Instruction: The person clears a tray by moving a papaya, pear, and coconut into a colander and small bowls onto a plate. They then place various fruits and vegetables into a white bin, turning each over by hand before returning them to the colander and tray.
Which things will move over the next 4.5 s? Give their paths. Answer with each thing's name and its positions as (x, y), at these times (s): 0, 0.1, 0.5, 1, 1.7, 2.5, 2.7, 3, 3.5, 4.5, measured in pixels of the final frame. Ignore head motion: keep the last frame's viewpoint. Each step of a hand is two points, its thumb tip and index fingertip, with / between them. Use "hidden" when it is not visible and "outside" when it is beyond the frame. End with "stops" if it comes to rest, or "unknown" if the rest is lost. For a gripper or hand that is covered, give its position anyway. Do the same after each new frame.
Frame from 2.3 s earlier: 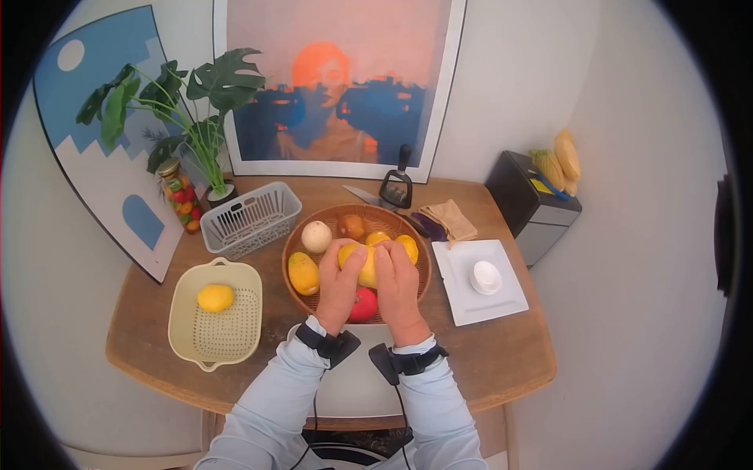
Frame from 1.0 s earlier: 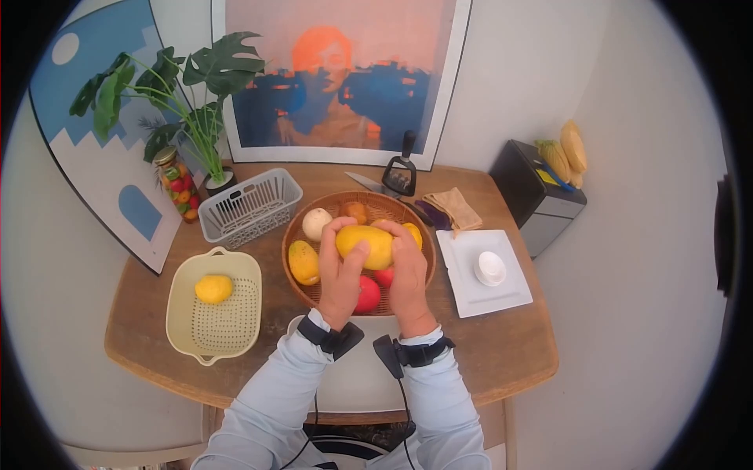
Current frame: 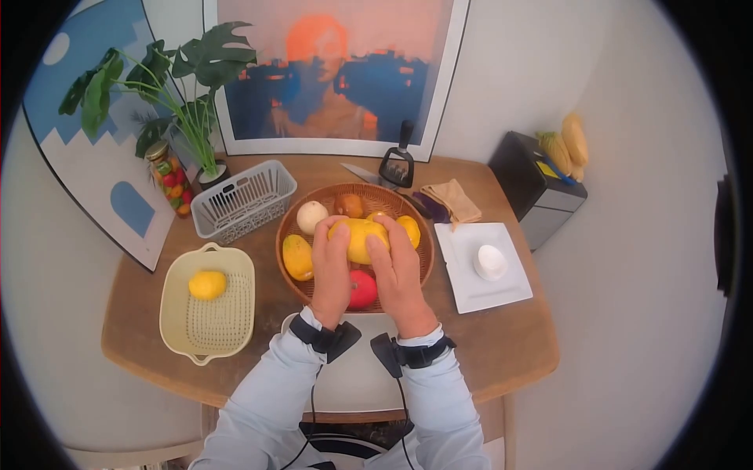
yellow mango: (359, 241) (359, 241) (357, 240) (358, 239) (361, 235) (366, 227) (362, 224) (367, 230) (358, 240) (376, 242)
left hand: (338, 228)/(347, 220) (340, 229)/(347, 220) (338, 231)/(344, 218) (339, 234)/(343, 217) (362, 239)/(349, 213) (356, 232)/(346, 206) (337, 226)/(346, 202) (363, 237)/(348, 208) (356, 234)/(346, 217) (373, 242)/(364, 215)
right hand: (372, 242)/(377, 220) (377, 241)/(380, 220) (373, 248)/(376, 219) (375, 248)/(377, 218) (377, 248)/(384, 217) (387, 235)/(388, 214) (375, 244)/(387, 215) (383, 237)/(382, 219) (370, 244)/(375, 224) (401, 230)/(390, 227)

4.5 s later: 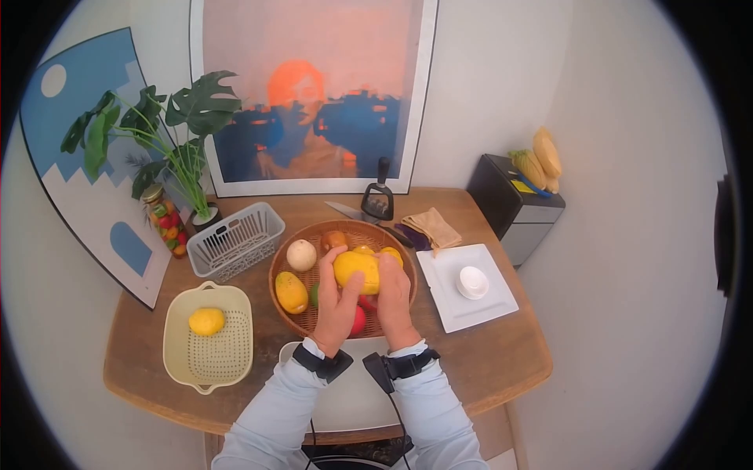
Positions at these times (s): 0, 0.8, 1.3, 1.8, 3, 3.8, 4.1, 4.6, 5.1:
left hand: (355, 272)/(345, 250) (366, 277)/(361, 262) (325, 260)/(341, 251) (337, 263)/(351, 252) (364, 276)/(355, 263) (360, 272)/(355, 257) (356, 269)/(356, 259) (354, 270)/(352, 260) (352, 267)/(349, 258)
right hand: (380, 260)/(371, 258) (384, 259)/(373, 266) (355, 271)/(365, 261) (365, 268)/(367, 249) (380, 259)/(372, 262) (377, 259)/(373, 261) (379, 260)/(372, 265) (380, 257)/(373, 260) (367, 265)/(369, 262)

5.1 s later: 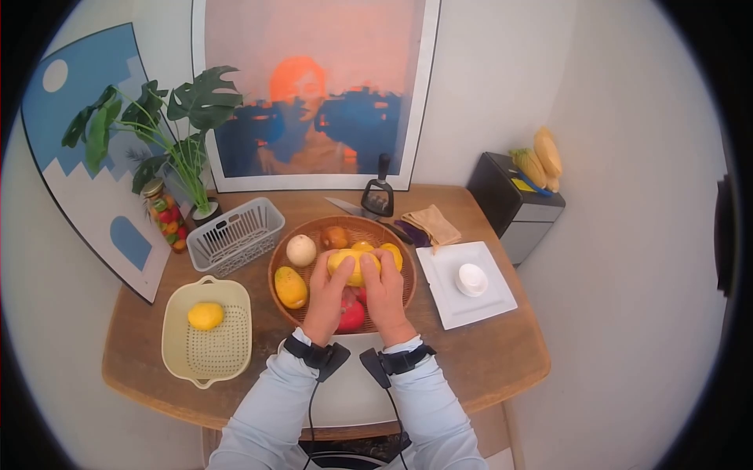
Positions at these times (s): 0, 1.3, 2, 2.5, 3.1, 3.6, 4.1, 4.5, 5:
yellow mango: (354, 267) (341, 267) (353, 287) (355, 282) (356, 277) (353, 272) stops
left hand: (351, 262)/(348, 253) (333, 256)/(334, 244) (337, 260)/(360, 264) (350, 262)/(356, 264) (337, 260)/(349, 263) (336, 256)/(350, 264) (334, 256)/(352, 265) stops
right hand: (366, 259)/(368, 257) (350, 266)/(361, 257) (344, 272)/(357, 260) (357, 264)/(368, 260) (349, 267)/(360, 258) (354, 265)/(362, 255) (363, 260)/(366, 253) (353, 266)/(364, 248) (346, 266)/(362, 250)

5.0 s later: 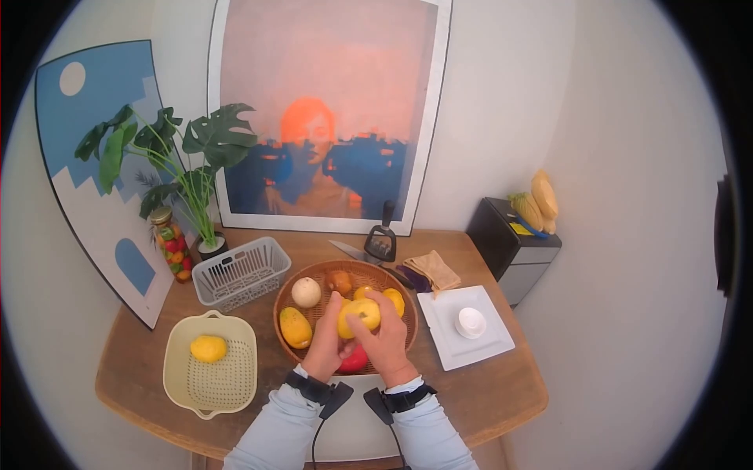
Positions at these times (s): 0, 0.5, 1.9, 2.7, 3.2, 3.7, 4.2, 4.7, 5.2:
yellow mango: (359, 317) (362, 320) (359, 322) (361, 318) (358, 323) (364, 319) (369, 337) (361, 419) (375, 433)
left hand: (339, 299)/(359, 310) (360, 304)/(360, 303) (348, 303)/(358, 312) (342, 300)/(359, 314) (344, 302)/(363, 315) (362, 308)/(364, 307) (365, 327)/(366, 337) (359, 434)/(365, 417) (355, 445)/(357, 424)
right hand: (356, 313)/(370, 297) (371, 307)/(378, 302) (355, 315)/(365, 304) (366, 310)/(370, 302) (380, 308)/(371, 302) (380, 305)/(379, 298) (351, 358)/(369, 327) (358, 436)/(366, 408) (359, 436)/(364, 411)

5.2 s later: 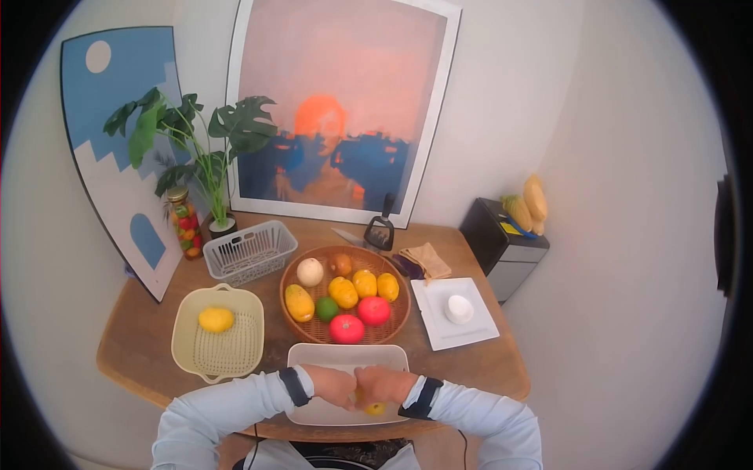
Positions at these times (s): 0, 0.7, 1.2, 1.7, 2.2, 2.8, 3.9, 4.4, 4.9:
yellow mango: (368, 402) (359, 386) (366, 403) (358, 400) (396, 306) (376, 290) stops
yellow mango: (215, 318) (215, 318) (215, 318) (215, 318) (215, 318) (220, 320) (363, 387) (348, 391) (362, 389)
left hand: (350, 410)/(353, 392) (348, 401)/(347, 388) (355, 398)/(357, 380) (346, 392)/(347, 382) (301, 346)/(298, 332) (223, 335)/(223, 314) (349, 378)/(344, 373) (335, 391)/(328, 381) (354, 402)/(355, 379)
right hand: (354, 403)/(359, 381) (358, 395)/(358, 374) (367, 403)/(374, 395) (361, 414)/(350, 394) (398, 307)/(407, 297) (366, 335)/(370, 325) (368, 401)/(370, 381) (353, 397)/(348, 388) (366, 398)/(361, 377)

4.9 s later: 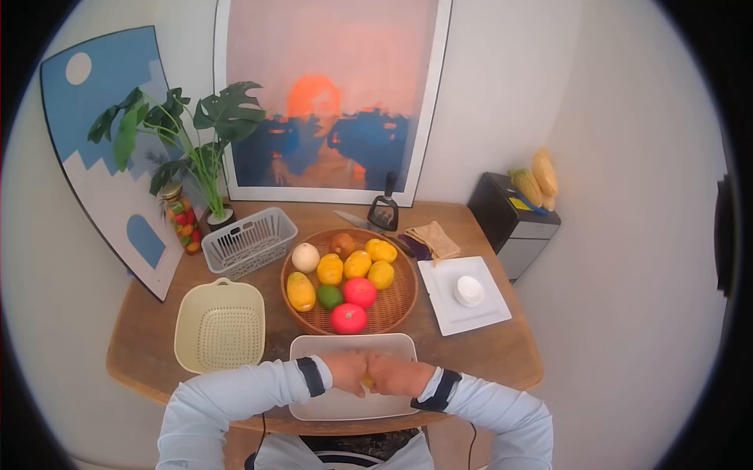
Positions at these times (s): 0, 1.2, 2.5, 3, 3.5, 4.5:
yellow mango: (368, 381) (364, 385) (369, 270) (370, 260) (369, 266) (366, 266)
left hand: (360, 395)/(362, 370) (354, 392)/(357, 373) (358, 251)/(367, 255) (355, 246)/(365, 253) (361, 252)/(369, 256) (342, 248)/(357, 254)
right hand: (373, 390)/(366, 368) (365, 389)/(367, 369) (381, 257)/(378, 257) (374, 255)/(381, 245) (378, 258)/(386, 246) (360, 267)/(369, 249)

